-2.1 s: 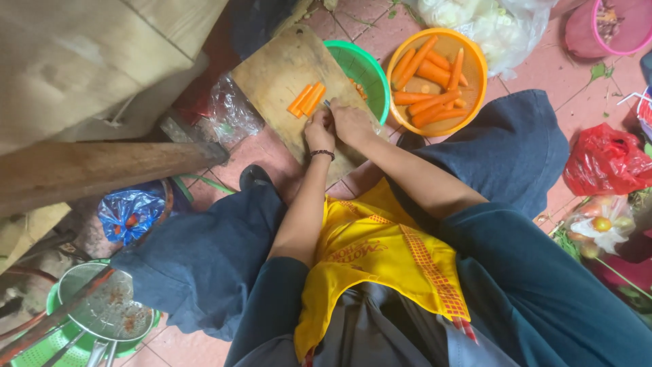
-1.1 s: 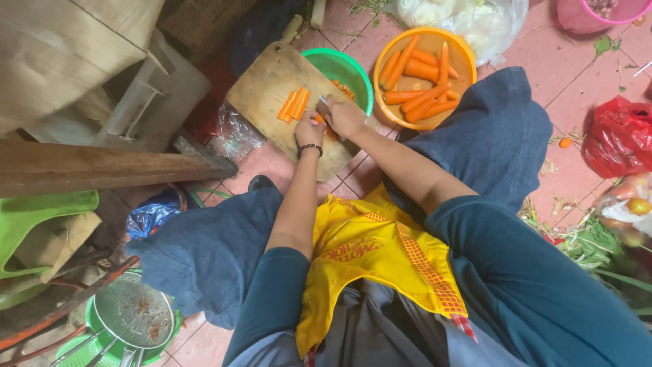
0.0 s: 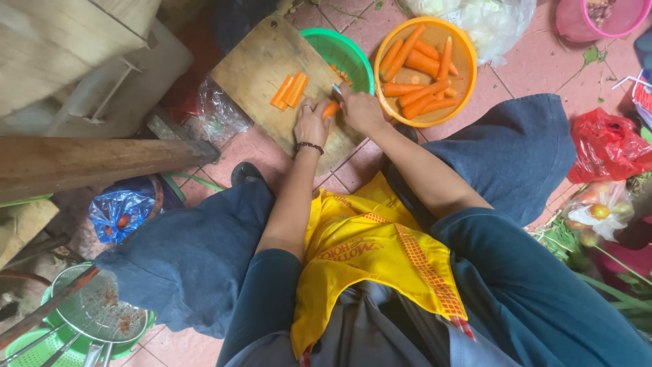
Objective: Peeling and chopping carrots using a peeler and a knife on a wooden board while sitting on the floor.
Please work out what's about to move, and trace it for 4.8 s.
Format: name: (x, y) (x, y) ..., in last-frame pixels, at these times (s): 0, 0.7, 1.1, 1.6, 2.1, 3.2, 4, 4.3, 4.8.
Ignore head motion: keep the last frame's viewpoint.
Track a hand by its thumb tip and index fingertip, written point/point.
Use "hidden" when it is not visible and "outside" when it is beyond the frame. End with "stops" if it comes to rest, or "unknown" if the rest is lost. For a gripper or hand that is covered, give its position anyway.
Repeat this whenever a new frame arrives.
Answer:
kitchen knife: (337, 90) (339, 92) (331, 93) (331, 93) (328, 94) (325, 101) (313, 112) (324, 84) (339, 67)
wooden cutting board: (286, 91) (286, 91) (286, 91) (286, 91) (286, 91) (286, 91) (294, 92) (293, 96) (295, 107)
carrot piece cut into sticks: (330, 110) (329, 113) (326, 107) (326, 109) (324, 109) (321, 117) (335, 97) hidden hidden
left hand: (329, 120)/(328, 101) (329, 120)/(328, 102) (328, 113)/(327, 97) (329, 116)/(327, 102) (327, 114)/(326, 102) (319, 121)/(317, 114) (283, 122)/(254, 120) (284, 128)/(269, 120) (278, 128)/(246, 120)
right hand: (342, 105)/(345, 94) (343, 108)/(347, 95) (341, 107)/(343, 96) (339, 107)/(339, 96) (338, 108)/(339, 97) (330, 112)/(330, 99) (321, 119)/(319, 100) (331, 97)/(330, 84) (344, 78)/(347, 64)

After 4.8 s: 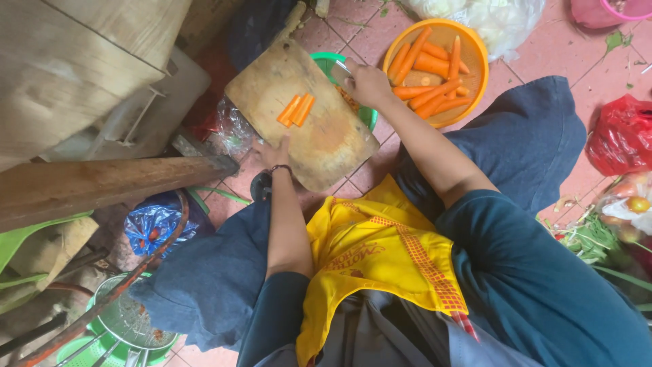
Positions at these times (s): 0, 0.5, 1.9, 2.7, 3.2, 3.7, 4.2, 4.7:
kitchen knife: (341, 71) (335, 94) (318, 99) (307, 108) (331, 68) (329, 83) (325, 92) (324, 91)
wooden cutting board: (302, 114) (277, 104) stops
carrot slab: (304, 110) (327, 134) (310, 121) (312, 118) (313, 117) (314, 109) stops
left hand: (288, 136)/(257, 131) (315, 132)/(319, 120) (315, 117)/(311, 110) (309, 114)/(306, 111) (311, 118)/(322, 99) (323, 118)/(317, 97) stops
right hand: (347, 82)/(349, 68) (340, 108)/(343, 93) (325, 111)/(327, 99) (319, 114)/(318, 107) (332, 84)/(337, 66) (334, 97)/(336, 82) (332, 102)/(334, 92) (332, 102)/(333, 91)

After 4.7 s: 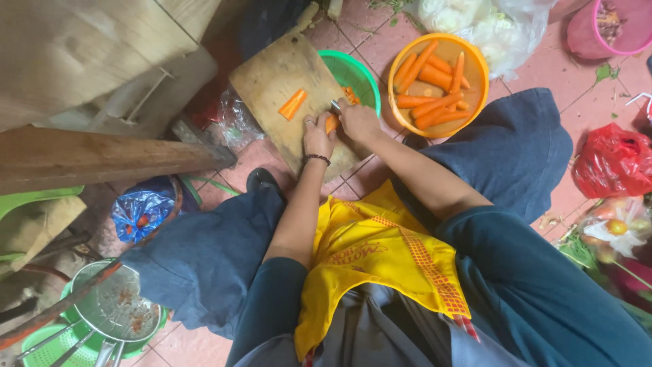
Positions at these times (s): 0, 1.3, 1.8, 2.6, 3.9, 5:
kitchen knife: (335, 106) (323, 111) (317, 117) (327, 120) (324, 106) (319, 106)
carrot slab: (331, 123) (322, 124) (322, 128) (321, 133) hidden hidden
carrot slab: (293, 104) (293, 104) (293, 104) (293, 104) (320, 125) (318, 133)
left hand: (332, 133)/(327, 114) (323, 129)/(322, 120) (320, 131)/(319, 125) (321, 137)/(319, 130) (318, 125)/(310, 116) (312, 127)/(309, 121)
right hand: (341, 118)/(343, 107) (332, 123)/(333, 114) (329, 125)/(329, 117) (329, 128)/(331, 117) (326, 117)/(331, 103) (321, 118)/(327, 106)

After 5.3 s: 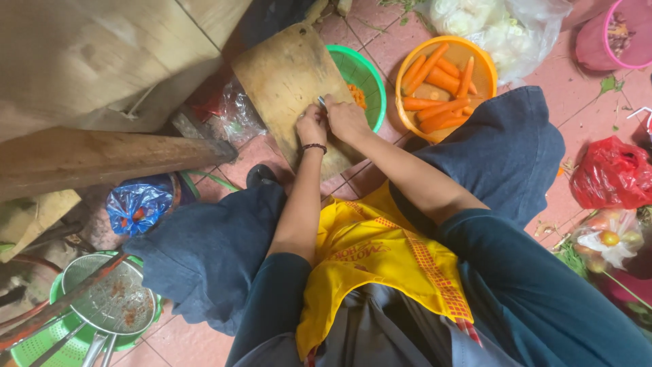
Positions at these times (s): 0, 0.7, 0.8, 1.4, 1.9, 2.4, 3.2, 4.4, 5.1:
kitchen knife: (322, 102) (323, 105) (323, 108) (362, 89) (353, 101) (348, 107) (350, 106) (335, 115) (321, 120)
carrot slab: hidden hidden hidden (342, 130) (340, 118) (342, 122) (338, 123) (331, 133) (319, 136)
left hand: (321, 116)/(320, 113) (320, 120)/(320, 116) (319, 119)/(320, 116) (329, 127)/(340, 114) (337, 129)/(333, 114) (339, 130)/(342, 111) (338, 131)/(338, 116) (329, 135)/(328, 129) (316, 136)/(315, 133)
right hand: (331, 113)/(332, 104) (333, 117)/(334, 111) (332, 118)/(333, 113) (359, 103)/(367, 90) (356, 113)/(361, 101) (354, 117)/(356, 107) (353, 117)/(357, 107) (340, 126)/(346, 117) (326, 131)/(330, 120)

